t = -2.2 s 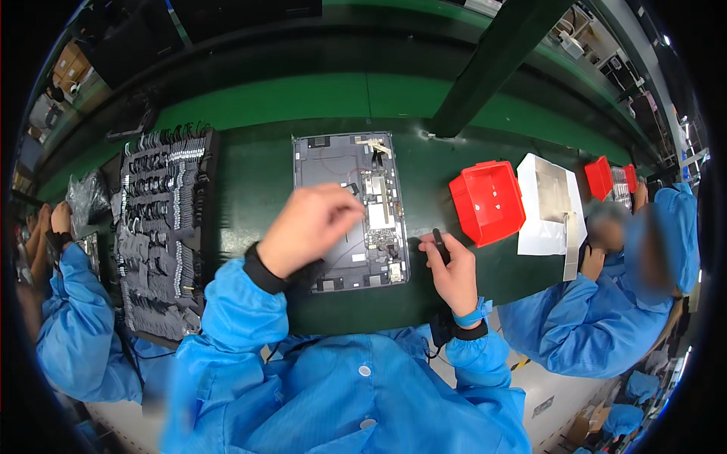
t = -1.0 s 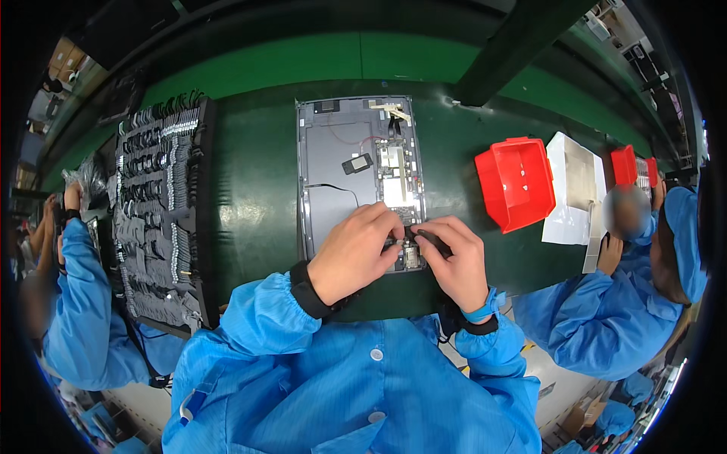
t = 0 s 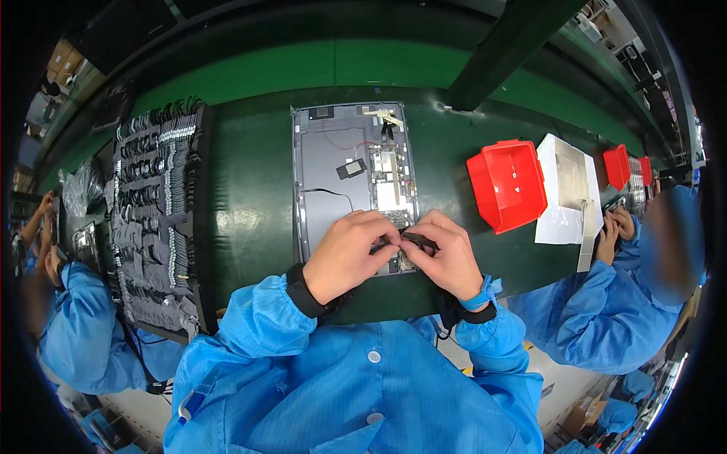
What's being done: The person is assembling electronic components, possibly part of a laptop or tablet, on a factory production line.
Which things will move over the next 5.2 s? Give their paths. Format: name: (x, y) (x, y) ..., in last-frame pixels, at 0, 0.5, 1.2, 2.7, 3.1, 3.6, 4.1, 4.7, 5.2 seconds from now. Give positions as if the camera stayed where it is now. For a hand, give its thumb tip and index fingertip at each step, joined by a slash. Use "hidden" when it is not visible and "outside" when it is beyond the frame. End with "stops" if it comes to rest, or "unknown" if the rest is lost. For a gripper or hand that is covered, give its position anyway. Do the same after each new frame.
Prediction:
black tweezers: (418, 241) (409, 244) (407, 242) (451, 213) (449, 218) (436, 227) (432, 252) (450, 238) (452, 240)
left hand: (392, 249)/(393, 241) (377, 247)/(378, 235) (371, 263)/(388, 247) (375, 268)/(392, 245) (369, 267)/(389, 243) (309, 258)/(299, 237) (289, 248)/(281, 234) (169, 311)/(165, 303) (186, 307)/(177, 306)
right hand: (406, 245)/(409, 233) (409, 250)/(404, 237) (409, 250)/(403, 235) (436, 219)/(435, 220) (439, 223)/(434, 230) (425, 233)/(425, 229) (426, 234)/(431, 250) (440, 226)/(435, 239) (442, 227)/(438, 241)

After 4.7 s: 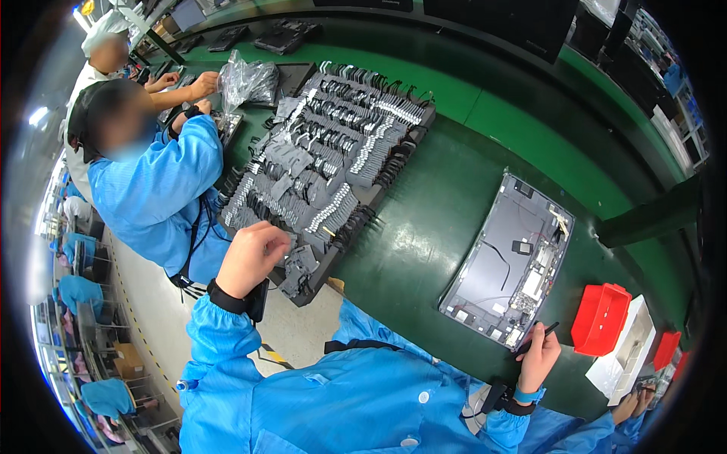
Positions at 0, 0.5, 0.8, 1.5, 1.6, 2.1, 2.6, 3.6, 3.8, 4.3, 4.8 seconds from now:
black tweezers: (541, 336) (541, 338) (541, 337) (573, 325) (572, 319) (572, 294) (584, 278) (568, 276) (568, 275) (578, 289) (570, 281)
small gray tab with flex cable: (292, 252) (304, 255) (278, 227) (436, 245) (457, 247) (544, 254) (556, 228) stops
left hand: (282, 246)/(284, 238) (301, 253)/(291, 246) (284, 232)/(278, 227) (515, 289)/(532, 280) (522, 288)/(546, 279) (539, 270)/(547, 252) (554, 232)/(560, 218) (529, 257)/(533, 251) (529, 257)/(532, 252) (545, 256)/(547, 251) (545, 259)/(548, 252)
right hand: (541, 323)/(530, 331) (542, 325)/(531, 333) (540, 325)/(530, 332) (566, 319)/(555, 313) (565, 311)/(565, 297) (554, 280)/(552, 282) (576, 271)/(564, 275) (560, 269)/(558, 265) (561, 269)/(559, 264) (578, 285)/(575, 277) (574, 276)/(568, 272)

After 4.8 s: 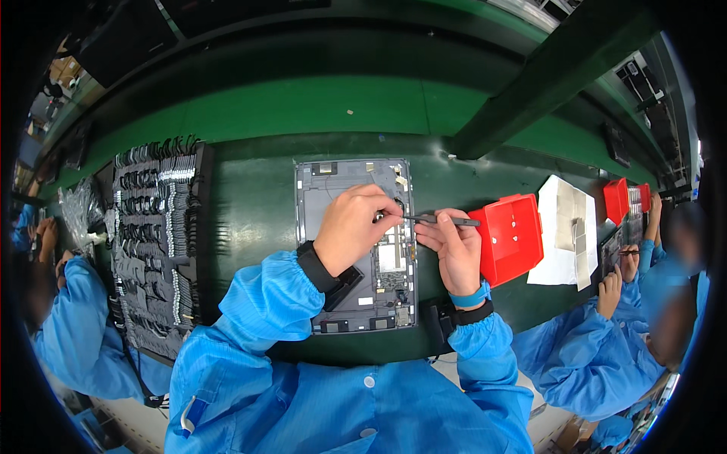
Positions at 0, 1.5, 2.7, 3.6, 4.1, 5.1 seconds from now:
black tweezers: (443, 220) (445, 213) (447, 213) (447, 213) (447, 211) (419, 215)
right hand: (443, 214)/(437, 211) (441, 207)/(440, 206) (438, 208)/(441, 206) (438, 207)/(442, 205) (438, 206)/(441, 204) (433, 223)/(422, 213)

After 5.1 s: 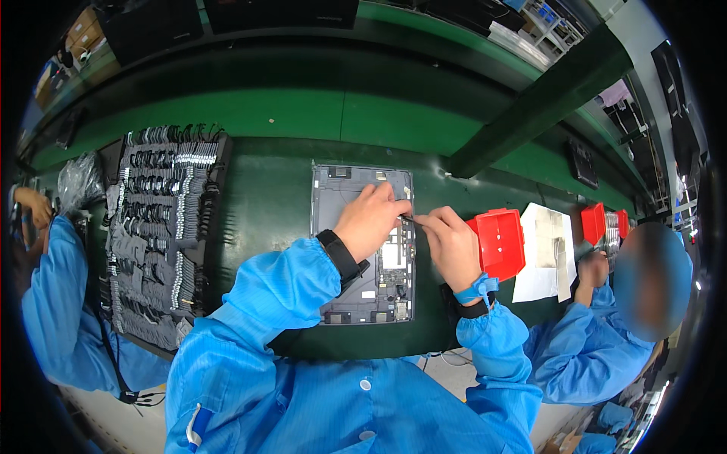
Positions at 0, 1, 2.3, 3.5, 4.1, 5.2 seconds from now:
gray tablet chassis with circuit board: (363, 243) (363, 247) (312, 79) (314, 19) stops
black tweezers: (418, 221) (412, 266) (406, 283) (384, 178) (387, 182) (384, 185)
left hand: (395, 223)/(404, 214) (317, 258)/(306, 237) (321, 101)/(291, 105) (394, 248)/(381, 224) (362, 193)/(353, 180) (357, 191)/(356, 184)
right hand: (430, 229)/(421, 220) (403, 267)/(410, 258) (396, 278)/(399, 274) (388, 169)/(383, 167) (391, 175)/(382, 176) (382, 181)/(385, 174)

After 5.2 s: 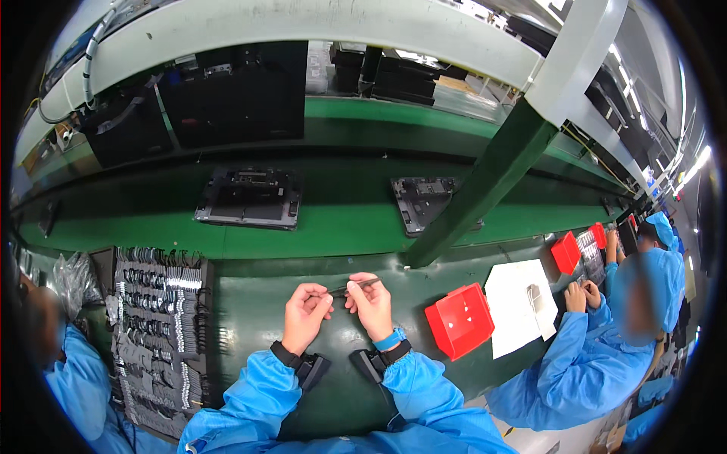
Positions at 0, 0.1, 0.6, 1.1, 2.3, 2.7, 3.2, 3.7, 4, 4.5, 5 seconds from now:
gray tablet chassis with circuit board: (433, 204) (433, 204) (433, 204) (433, 204) (433, 204) (433, 204) (433, 204) (394, 204) (369, 202) (330, 302) (340, 352)
black tweezers: (351, 287) (353, 286) (352, 285) (353, 286) (354, 285) (362, 284) (401, 366) (408, 363) (406, 361) (438, 354) (413, 370)
left hand: (328, 296)/(326, 290) (328, 296)/(326, 290) (325, 294)/(323, 288) (324, 293)/(325, 290) (329, 297)/(326, 296) (329, 292)/(329, 295) (343, 221)/(341, 228) (356, 215)/(345, 217) (314, 202)/(309, 200) (244, 253)/(254, 247) (314, 278)/(314, 269)
right hand: (349, 285)/(351, 277) (348, 284)/(350, 276) (347, 286)/(347, 281) (345, 290)/(345, 282) (349, 284)/(348, 283) (361, 277)/(359, 279) (395, 369)/(402, 369) (400, 363)/(403, 364) (398, 362)/(401, 363) (433, 356)/(427, 343) (402, 373)/(403, 368)

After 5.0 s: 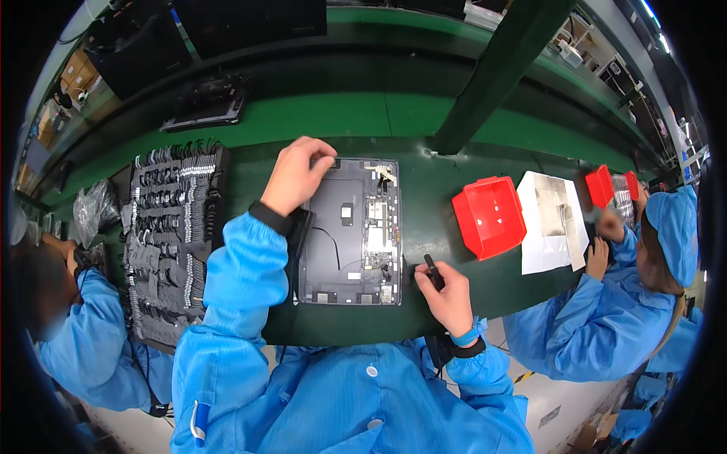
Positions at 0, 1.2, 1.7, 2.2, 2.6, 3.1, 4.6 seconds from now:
black tweezers: (434, 272) (400, 281) (427, 273) (513, 225) (396, 280) (392, 284) (393, 286)
left hand: (329, 157)/(330, 149) (384, 287)/(376, 262) (387, 285)/(383, 262) (384, 274)/(382, 267) (378, 272)/(379, 265) (373, 281)/(373, 275) (362, 301)/(377, 284)
right hand: (421, 275)/(423, 270) (393, 283)/(392, 274) (417, 270)/(421, 263) (500, 223)/(504, 218) (389, 283)/(389, 269) (394, 284)/(388, 274) (402, 289)/(389, 275)

